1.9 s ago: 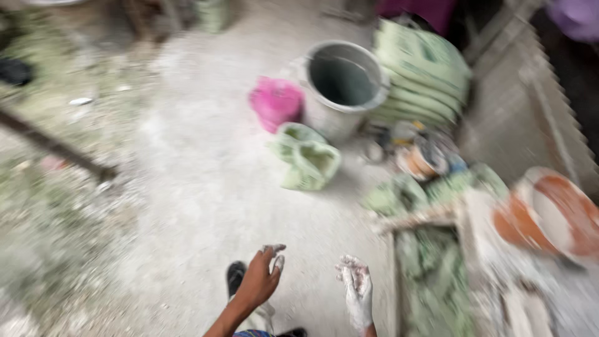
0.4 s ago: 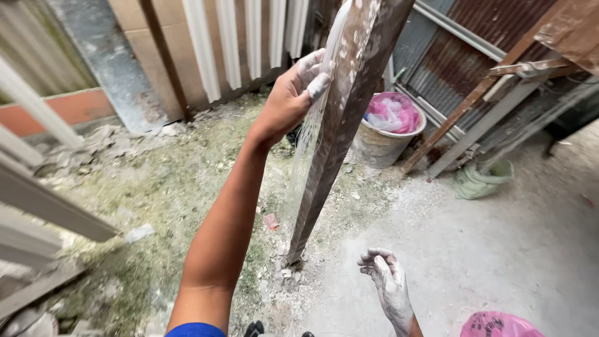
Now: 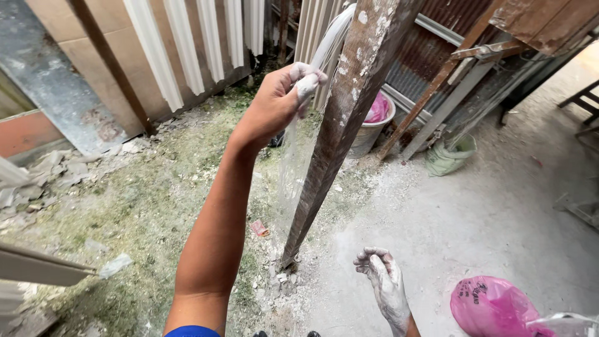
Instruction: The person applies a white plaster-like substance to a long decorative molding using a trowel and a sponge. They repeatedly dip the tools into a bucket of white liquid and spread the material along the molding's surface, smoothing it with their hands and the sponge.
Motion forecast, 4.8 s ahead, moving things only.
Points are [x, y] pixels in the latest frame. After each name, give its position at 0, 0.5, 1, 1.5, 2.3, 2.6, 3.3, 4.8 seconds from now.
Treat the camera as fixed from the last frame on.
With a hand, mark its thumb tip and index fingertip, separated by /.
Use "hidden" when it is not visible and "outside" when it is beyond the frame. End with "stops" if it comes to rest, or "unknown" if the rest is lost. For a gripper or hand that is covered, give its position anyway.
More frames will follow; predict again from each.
bunch of white fiberglass strands: [299, 140] [277, 124] outside outside outside hidden hidden hidden
left hand: [316, 81]/[326, 84] outside/[281, 13] outside outside outside unknown
right hand: [374, 258]/[367, 251] [376, 275]/[370, 268] outside/[388, 306] outside unknown

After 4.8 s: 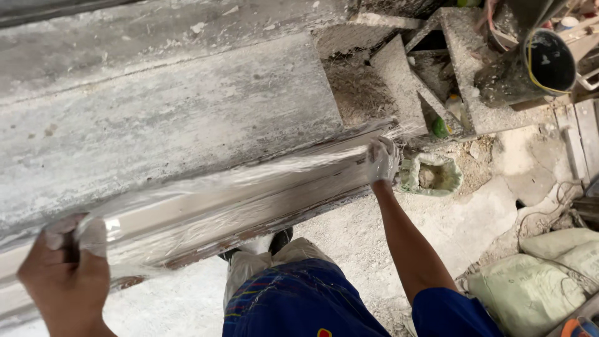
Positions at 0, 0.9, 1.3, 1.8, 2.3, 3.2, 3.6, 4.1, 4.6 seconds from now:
bunch of white fiberglass strands: [234, 180] [210, 185] [196, 184] [172, 190] [154, 223] [99, 241] [23, 256] [2, 248] outside
left hand: [95, 230]/[88, 226] [77, 231]/[71, 233] [80, 227]/[74, 234] [86, 228]/[86, 233] [92, 241]/[89, 237] outside outside outside outside
right hand: [372, 142]/[374, 142] [361, 145]/[368, 141] [367, 148]/[381, 135] [332, 153]/[335, 149] [305, 162]/[307, 155] [252, 171]/[252, 163] [256, 172]/[258, 164] [200, 178]/[204, 176] [165, 189]/[165, 180]

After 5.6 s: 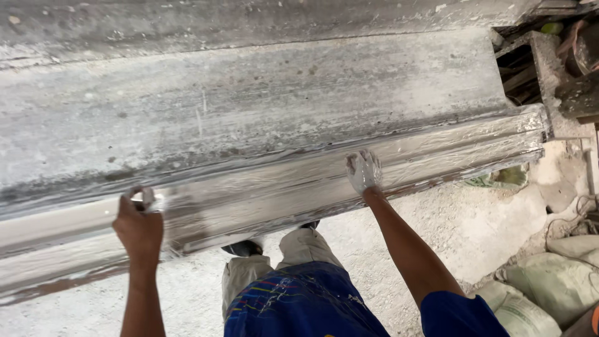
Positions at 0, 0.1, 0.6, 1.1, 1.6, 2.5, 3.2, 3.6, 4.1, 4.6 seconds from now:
bunch of white fiberglass strands: [211, 204] [207, 199] [142, 228] [60, 246] [90, 222] outside outside outside outside outside
left hand: [147, 193]/[138, 190] [153, 196]/[144, 191] [72, 225]/[66, 223] outside [39, 226]/[37, 204] outside outside outside outside outside
right hand: [348, 166]/[353, 156] [338, 162]/[343, 156] [332, 161]/[335, 156] [304, 177]/[311, 162] [270, 179]/[275, 168] [232, 184]/[240, 175] [183, 195]/[191, 187] [180, 195]/[185, 187] [136, 197]/[147, 189] [97, 206]/[101, 197]

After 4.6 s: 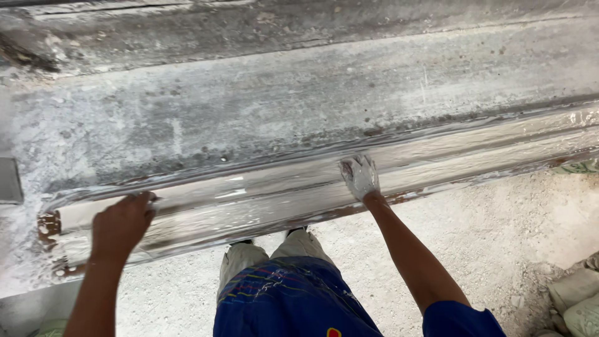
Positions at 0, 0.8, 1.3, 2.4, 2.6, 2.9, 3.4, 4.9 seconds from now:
left hand: [156, 210]/[150, 197] [95, 211]/[94, 205] [63, 213]/[81, 194] [51, 215]/[59, 205] [47, 212]/[51, 200] [66, 224]/[70, 206] [60, 228]/[66, 215] [168, 208]/[166, 209]
right hand: [343, 168]/[344, 161] [273, 174]/[275, 169] [224, 183]/[224, 177] [184, 195]/[178, 186] [171, 194]/[163, 190] [139, 205]/[129, 197] [97, 202]/[94, 195] [184, 197]/[181, 191]

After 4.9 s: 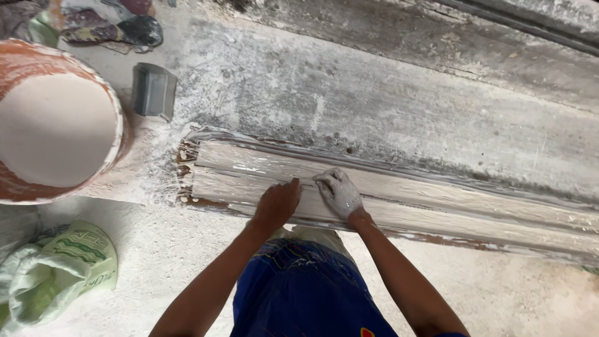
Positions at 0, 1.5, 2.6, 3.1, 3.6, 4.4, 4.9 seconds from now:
gray plastic scoop: [153, 92] [174, 75] [59, 134] [92, 128] [79, 117] [187, 141] [180, 166]
left hand: [301, 191]/[295, 190] [163, 96]/[148, 81] [94, 147]/[74, 122] [99, 132]/[82, 113] [56, 124]/[57, 112] [151, 154]/[163, 138] [160, 176]/[160, 161]
right hand: [319, 187]/[315, 179] [334, 166]/[331, 158] [261, 162]/[255, 157] [258, 163]/[252, 158] [269, 145]/[263, 143] [349, 164]/[345, 161] [341, 183]/[337, 178]

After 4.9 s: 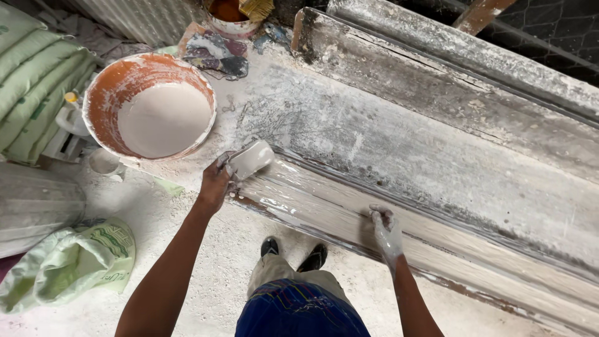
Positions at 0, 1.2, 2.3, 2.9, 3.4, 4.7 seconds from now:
gray plastic scoop: [250, 160] [309, 179] [474, 262] outside outside outside
left hand: [233, 165]/[236, 155] [290, 177]/[293, 171] [458, 257]/[460, 243] [582, 321]/[584, 304] outside outside
right hand: [375, 213]/[371, 209] [401, 275]/[401, 268] outside outside outside outside

